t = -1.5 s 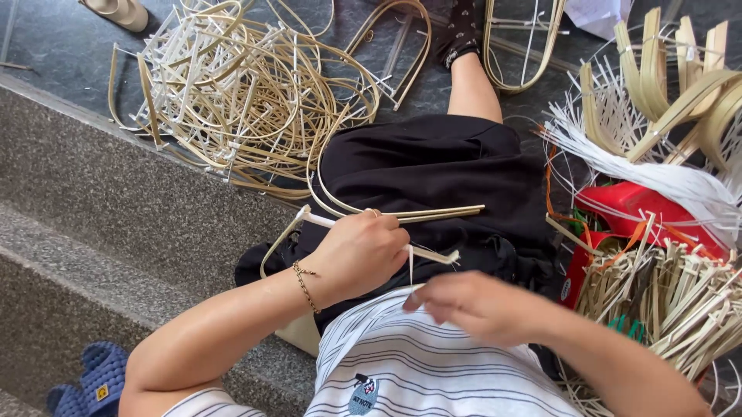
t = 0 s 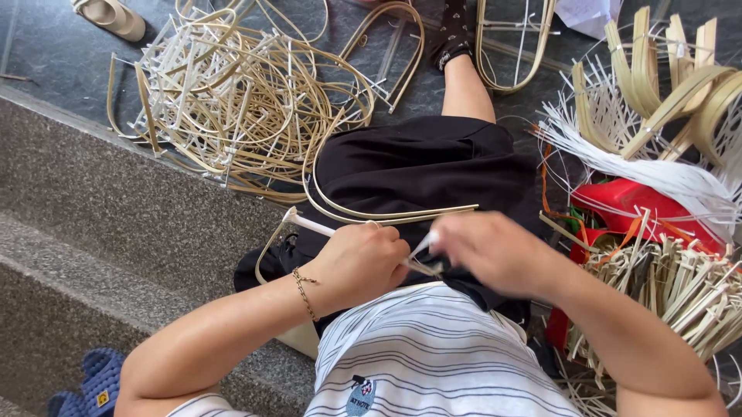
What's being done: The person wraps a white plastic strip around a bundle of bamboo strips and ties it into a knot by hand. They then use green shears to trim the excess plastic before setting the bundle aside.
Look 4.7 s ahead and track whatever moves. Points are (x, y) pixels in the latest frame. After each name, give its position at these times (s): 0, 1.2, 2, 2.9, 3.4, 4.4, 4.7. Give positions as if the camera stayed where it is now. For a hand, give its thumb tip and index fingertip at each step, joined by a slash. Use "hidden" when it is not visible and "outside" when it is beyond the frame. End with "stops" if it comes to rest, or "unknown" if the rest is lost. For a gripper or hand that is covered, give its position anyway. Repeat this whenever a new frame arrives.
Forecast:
white-wrapped bamboo strip bundle: (325, 231) (326, 229) (317, 210) (309, 205) (345, 190) (315, 218) (321, 224)
long white plastic strip: hidden hidden hidden hidden (492, 147) (428, 239) (434, 257)
short white plastic strip: (422, 244) (420, 248) (400, 218) (390, 224) (446, 206) (432, 211) (432, 225)
left hand: (405, 264)/(391, 265) (409, 272)/(402, 267) (390, 237)/(395, 229) (378, 234)/(381, 227) (419, 221)/(425, 216) (407, 240)/(408, 231) (409, 244)/(409, 235)
right hand: (437, 253)/(431, 258) (426, 248)/(421, 247) (549, 210)/(553, 198) (473, 167)/(471, 165) (464, 156)/(453, 154) (444, 233)/(439, 235) (453, 250)/(448, 248)

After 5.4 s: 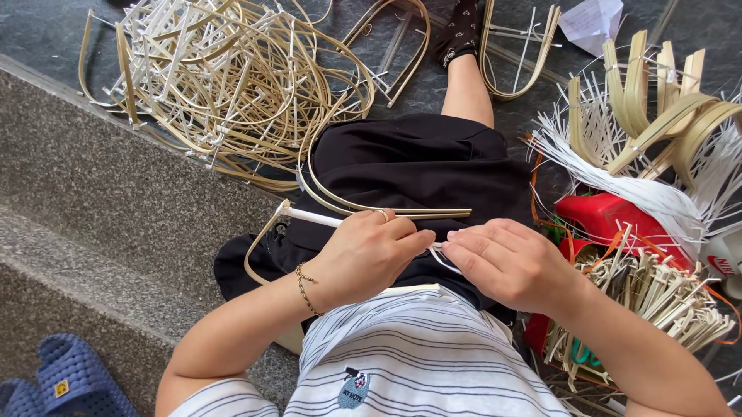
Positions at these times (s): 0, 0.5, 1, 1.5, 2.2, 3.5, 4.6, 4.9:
white-wrapped bamboo strip bundle: (332, 222) (332, 220) (327, 217) (329, 229) (333, 233) (347, 250) (332, 250) (298, 220)
long white plastic strip: (443, 258) (440, 257) (448, 241) (432, 247) (449, 262) (448, 165) (467, 162) (373, 135)
left hand: (416, 255)/(429, 239) (414, 254)/(432, 237) (418, 254)/(411, 247) (406, 260)/(410, 249) (422, 268)/(412, 261) (421, 254)/(422, 258) (426, 250)/(424, 247) (411, 221)/(415, 217)
right hand: (461, 258)/(451, 245) (454, 258)/(442, 246) (445, 281)/(434, 266) (436, 256)/(437, 253) (430, 242)/(428, 254) (441, 262)/(428, 234) (440, 215)/(440, 222) (439, 266)/(434, 254)

